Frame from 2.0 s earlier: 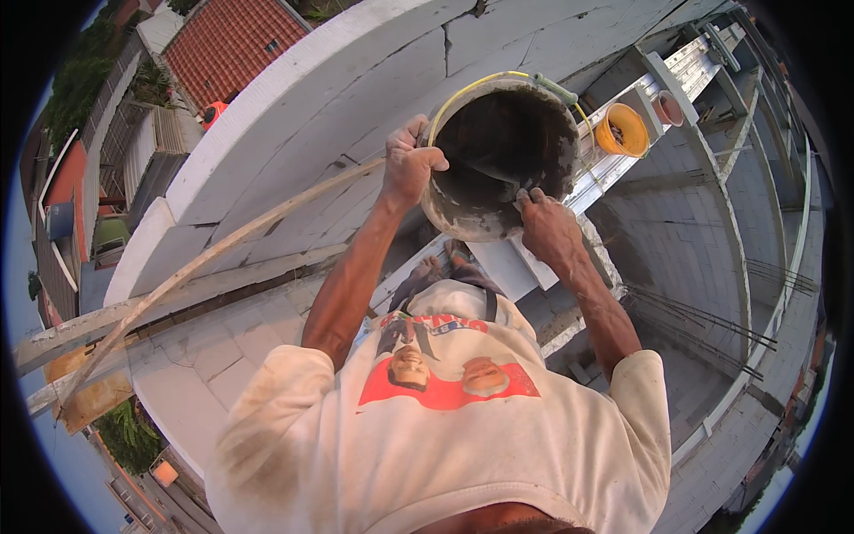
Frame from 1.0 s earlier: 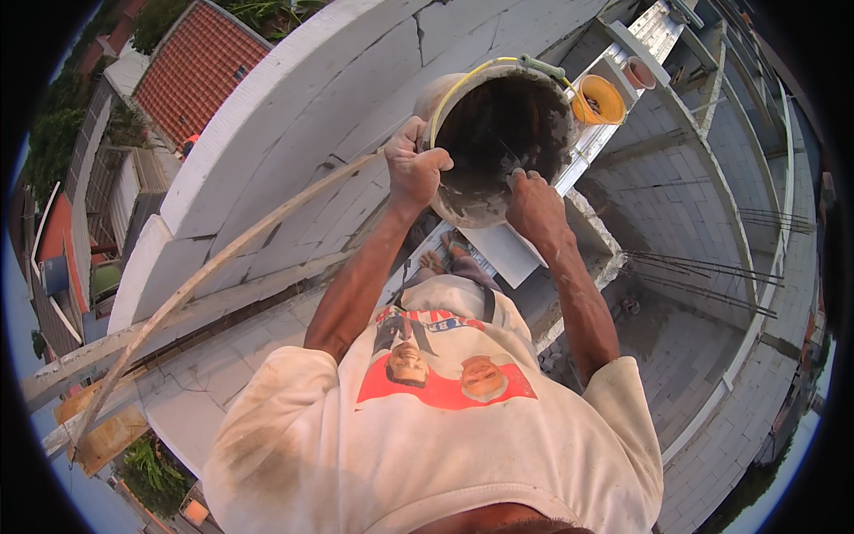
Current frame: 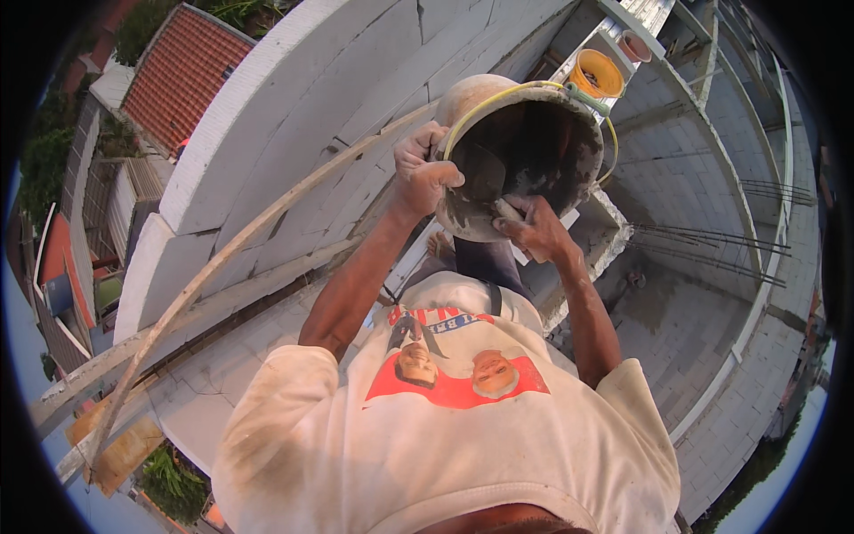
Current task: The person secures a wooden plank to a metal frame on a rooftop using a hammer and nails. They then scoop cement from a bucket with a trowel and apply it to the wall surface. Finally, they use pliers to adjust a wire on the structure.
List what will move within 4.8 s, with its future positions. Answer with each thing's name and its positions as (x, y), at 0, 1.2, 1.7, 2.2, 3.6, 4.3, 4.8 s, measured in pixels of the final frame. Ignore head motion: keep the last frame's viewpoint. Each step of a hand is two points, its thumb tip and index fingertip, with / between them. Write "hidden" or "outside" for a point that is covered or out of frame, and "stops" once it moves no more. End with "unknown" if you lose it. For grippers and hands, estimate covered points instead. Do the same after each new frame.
grey cement bucket with yellow handle: (518, 156) (449, 196) (447, 205) (457, 190) (464, 172) (472, 154) (423, 185)
trowel with wooden handle: (488, 187) outside outside outside (556, 46) (504, 150) (535, 227)
left hand: (455, 176)/(445, 165) (435, 214)/(418, 209) (437, 229)/(417, 227) (446, 213)/(427, 207) (449, 187)/(432, 178) (434, 153)/(426, 138) (398, 192)/(404, 181)
right hand: (502, 227)/(497, 217) outside outside outside (574, 81)/(570, 73) (516, 179)/(516, 160) (498, 242)/(508, 252)

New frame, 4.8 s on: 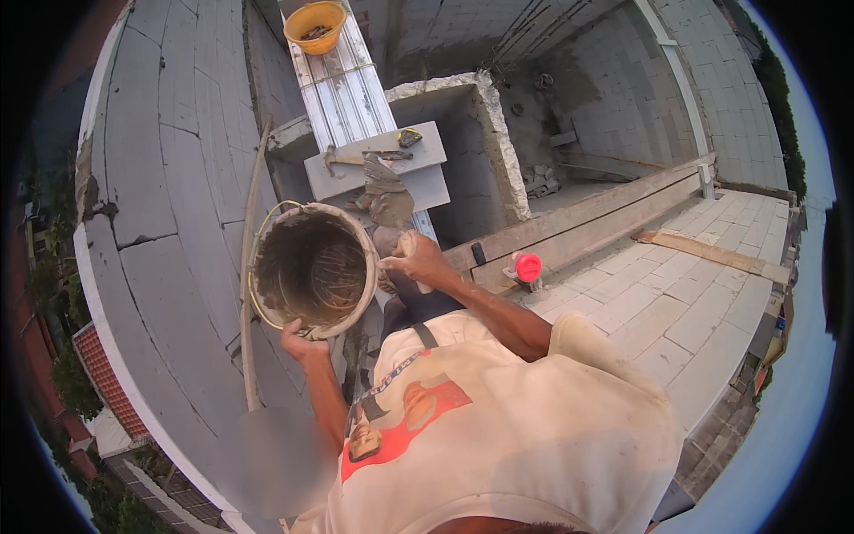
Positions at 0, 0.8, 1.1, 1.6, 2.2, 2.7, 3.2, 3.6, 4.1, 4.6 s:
grey cement bucket with yellow handle: (314, 270) (450, 186) (480, 213) (441, 195) (449, 22) (407, 5) hidden hidden hidden hidden
trowel with wooden handle: (392, 214) (502, 224) (533, 241) (490, 214) (514, 22) (432, 156) (414, 147) (389, 141) (346, 172) (409, 204)
left hand: (296, 319)/(291, 303) (324, 304)/(322, 300) (337, 344)/(337, 342) (338, 313)/(338, 313) (326, 304)/(327, 304) (350, 317)/(357, 324) (364, 304)/(370, 311) (411, 297)/(405, 312) (429, 331)/(430, 327) (437, 352)/(439, 353)
right hand: (382, 264)/(401, 253) (475, 219)/(483, 216) (500, 232)/(507, 233) (462, 204)/(467, 207) (483, 34)/(488, 38) (425, 176)/(431, 178) (423, 173)/(426, 172) (405, 152)/(411, 150) (380, 169)/(375, 166) (432, 204)/(433, 202)

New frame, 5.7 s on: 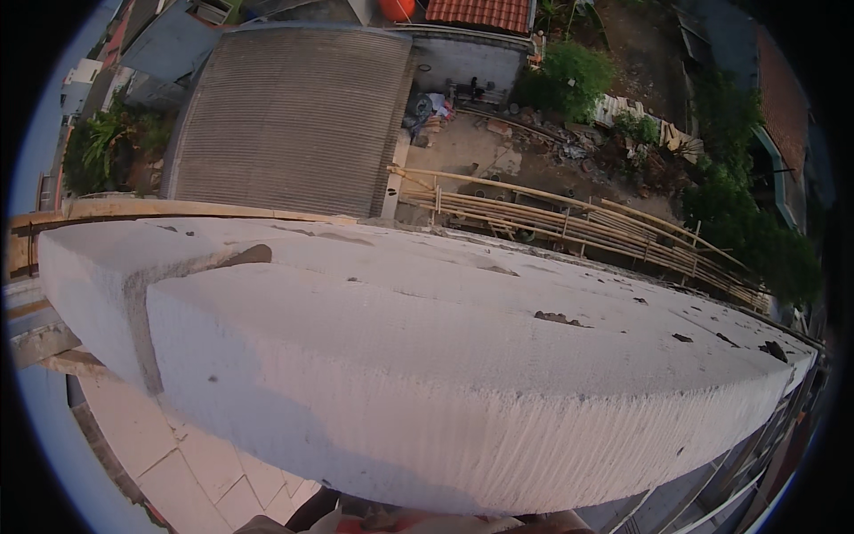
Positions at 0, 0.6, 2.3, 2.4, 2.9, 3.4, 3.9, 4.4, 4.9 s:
trowel with wooden handle: hidden hidden (567, 385) (581, 378) (582, 369) (582, 369) (582, 369) hidden hidden
pincer pliers with orange-banded handles: (528, 402) (528, 402) (528, 402) (528, 402) (528, 402) (526, 403) (482, 443) (341, 424) (261, 379)
left hand: (393, 460)/(388, 443) (385, 445)/(377, 427) (373, 385)/(372, 370) (374, 386)/(373, 371) (377, 385)/(377, 372) (379, 384)/(378, 371) (424, 430)/(429, 410) (330, 439)/(349, 429) (184, 384)/(201, 365)
right hand: (490, 462)/(490, 464) (480, 462)/(480, 465) (564, 392)/(559, 394) (570, 383)/(568, 384) (514, 417)/(524, 413) (510, 417)/(523, 418) (488, 452)/(502, 440) (340, 453)/(352, 419) (268, 420)/(277, 407)

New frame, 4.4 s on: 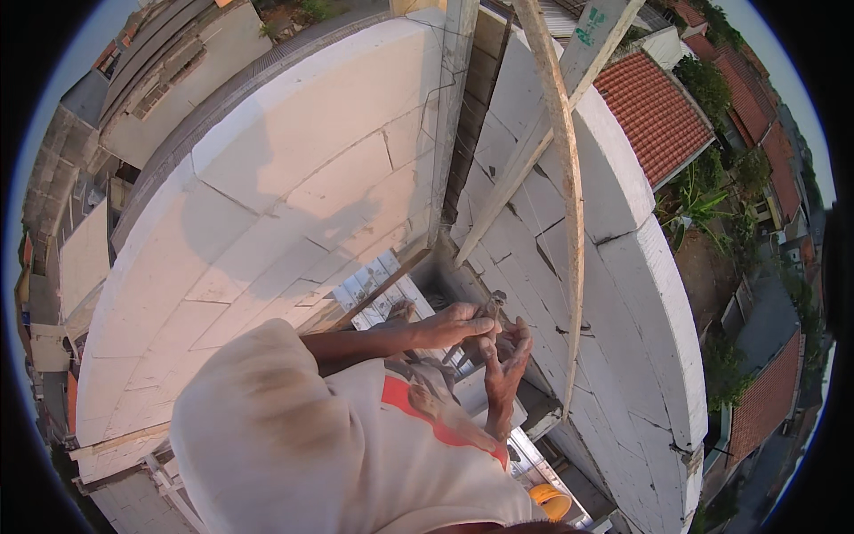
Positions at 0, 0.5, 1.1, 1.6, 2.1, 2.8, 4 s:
pincer pliers with orange-banded handles: (491, 324) (461, 254) (474, 268) (446, 163) (459, 131) (457, 126) (480, 135)
left hand: (491, 326)/(495, 331) (443, 197)/(442, 201) (451, 102)/(448, 87) (453, 107)/(463, 100) (457, 111)/(465, 107) (454, 113)/(459, 106) (453, 99)/(464, 109)
right hand: (484, 341)/(507, 326) (447, 280)/(443, 279) (454, 293)/(457, 285) (435, 176)/(435, 166) (456, 127)/(446, 125) (458, 125)/(444, 122) (464, 141)/(472, 157)

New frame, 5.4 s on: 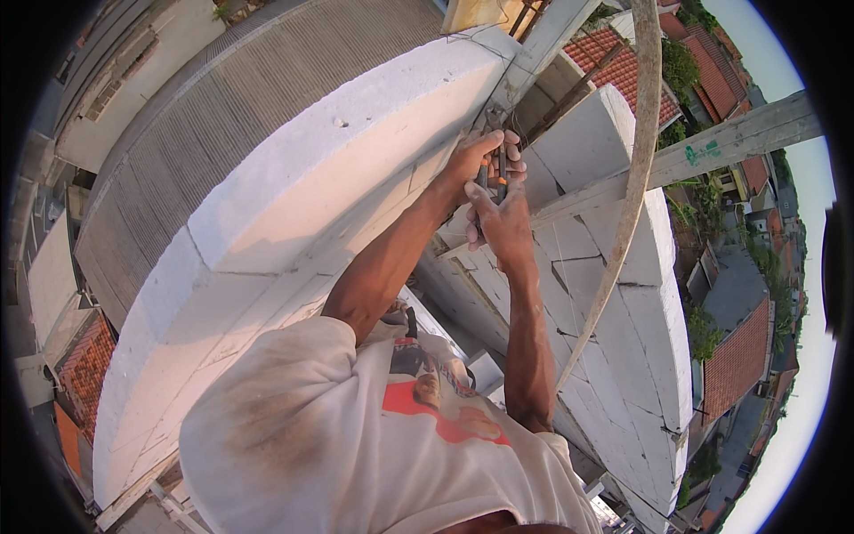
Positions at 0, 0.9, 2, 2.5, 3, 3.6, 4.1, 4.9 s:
pincer pliers with orange-banded handles: (495, 166) (495, 166) (488, 184) (485, 306) (504, 377) (501, 381) (480, 395) (420, 435)
left hand: (497, 133)/(512, 138) (501, 124)/(497, 139) (482, 112)/(501, 132) (519, 143)/(511, 118) (527, 126)/(523, 103) (482, 78)/(472, 58) (446, 50)/(449, 23) (454, 47)/(444, 26)
right hand: (474, 185)/(482, 188) (503, 170)/(495, 157) (484, 199)/(477, 196) (479, 330)/(477, 319) (496, 388)/(494, 381) (493, 391)/(493, 386) (472, 405)/(472, 401) (412, 435)/(412, 433)

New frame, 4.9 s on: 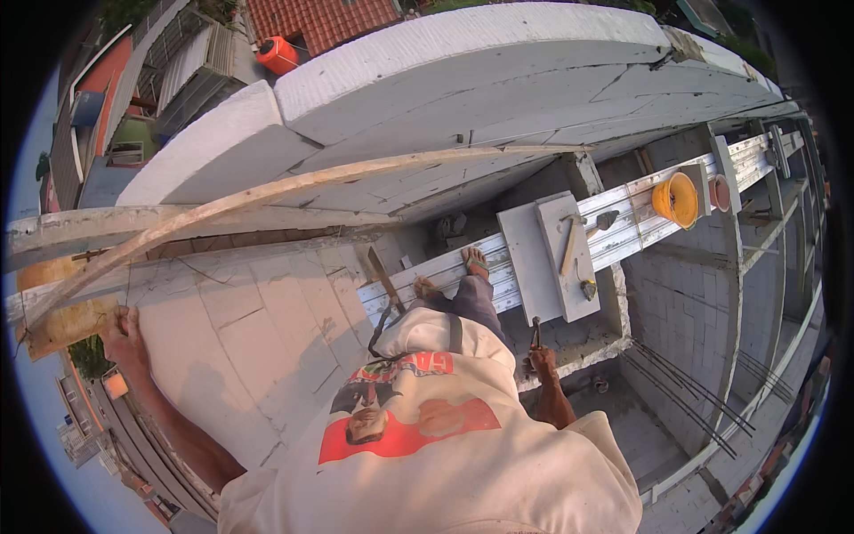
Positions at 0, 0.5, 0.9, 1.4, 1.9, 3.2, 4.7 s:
pincer pliers with orange-banded handles: (535, 339) (492, 327) (423, 307) (250, 248) (113, 317) (99, 359) (225, 332)
left hand: (135, 311)/(126, 310) (139, 319)/(135, 325) (117, 342)/(112, 339) (129, 345)/(135, 351) (112, 357)/(116, 343) (150, 322)/(146, 309) (127, 334)/(119, 318)
right hand: (530, 347)/(530, 345) (517, 292)/(515, 290) (510, 284)/(509, 280) (253, 303)/(245, 283) (148, 343)/(131, 330) (108, 341)/(97, 341) (198, 325)/(198, 328)

